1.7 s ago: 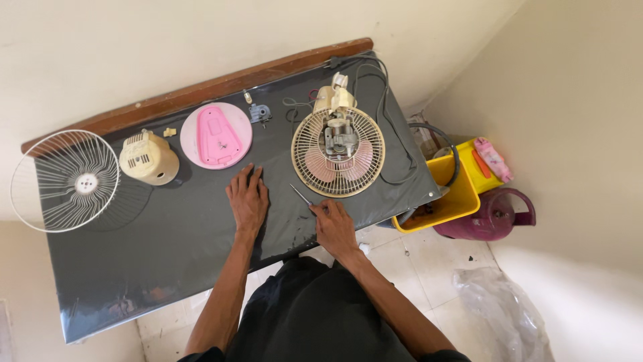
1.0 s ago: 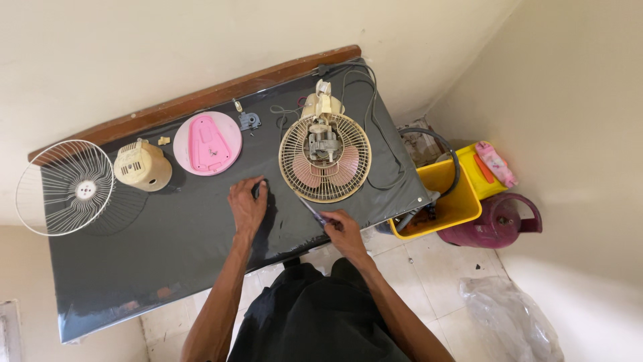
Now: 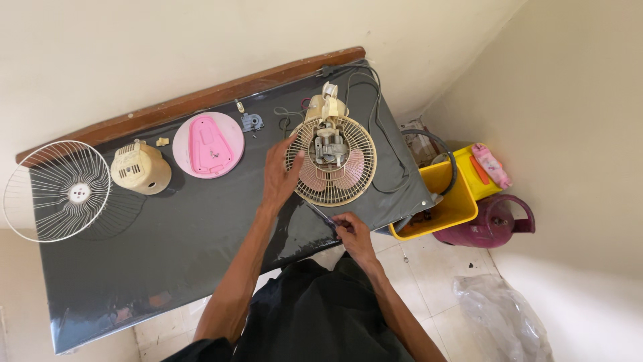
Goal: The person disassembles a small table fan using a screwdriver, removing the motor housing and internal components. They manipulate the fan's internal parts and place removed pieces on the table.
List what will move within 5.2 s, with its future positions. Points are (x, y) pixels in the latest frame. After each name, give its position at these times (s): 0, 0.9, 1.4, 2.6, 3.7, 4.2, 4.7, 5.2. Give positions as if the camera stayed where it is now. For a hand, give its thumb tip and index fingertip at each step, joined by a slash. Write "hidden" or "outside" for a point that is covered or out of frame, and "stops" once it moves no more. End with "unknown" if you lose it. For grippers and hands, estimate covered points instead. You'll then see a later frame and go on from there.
purple-handled screwdriver: (323, 216) (365, 139) (355, 125) (364, 126) (366, 128) (366, 132) stops
left hand: (302, 154)/(295, 136) (340, 168)/(322, 120) (337, 164)/(313, 119) (339, 170)/(317, 122) (338, 178)/(318, 122) stops
right hand: (338, 229)/(333, 221) (368, 144)/(362, 133) (365, 129)/(354, 122) (370, 132)/(358, 126) (373, 134)/(359, 127) (371, 136)/(361, 129) (371, 140)/(360, 132) (372, 141)/(363, 130)

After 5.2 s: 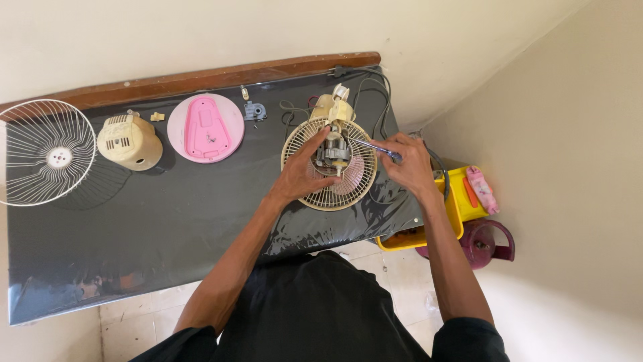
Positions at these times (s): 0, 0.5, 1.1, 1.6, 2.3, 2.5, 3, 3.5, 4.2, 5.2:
purple-handled screwdriver: (375, 148) (379, 178) (374, 141) (372, 141) (369, 138) (368, 137) (380, 162) (373, 175) (367, 174) (363, 183)
small cream plastic gear shaft: (340, 166) (340, 166) (340, 166) (340, 166) (340, 166) (340, 166) (340, 166) (347, 168) (347, 168) (342, 179)
left hand: (339, 184)/(327, 128) (334, 178)/(321, 132) (340, 180)/(328, 161) (340, 181)/(331, 161) (340, 181)/(335, 159) (340, 182)/(335, 160) (341, 182)/(336, 160) (339, 177)/(340, 158) (339, 173)/(341, 159) (332, 177)/(335, 172)
right hand: (378, 155)/(371, 142) (382, 187)/(381, 175) (380, 148)/(374, 139) (382, 148)/(376, 139) (383, 143)/(375, 137) (383, 143)/(375, 136) (386, 170)/(386, 161) (355, 175)/(357, 163) (350, 170)/(350, 162) (348, 181)/(348, 172)

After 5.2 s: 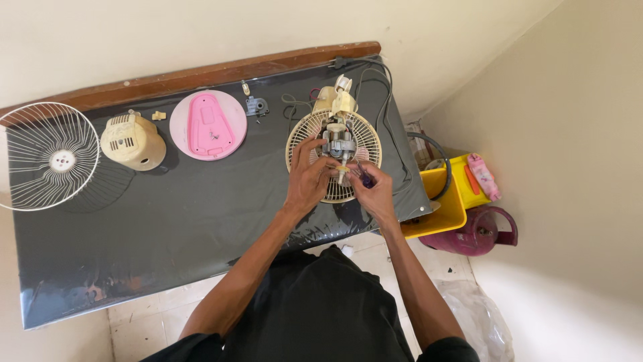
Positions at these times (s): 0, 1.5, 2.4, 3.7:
purple-handled screwdriver: (364, 174) (276, 159) (273, 130) (279, 136)
small cream plastic gear shaft: (343, 170) (268, 163) (264, 139) (258, 135)
left hand: (332, 169)/(335, 164) (262, 171)/(262, 162) (256, 142)/(257, 138) (253, 143)/(249, 137)
right hand: (349, 172)/(349, 164) (275, 165)/(274, 159) (278, 143)/(269, 137) (275, 145)/(273, 132)

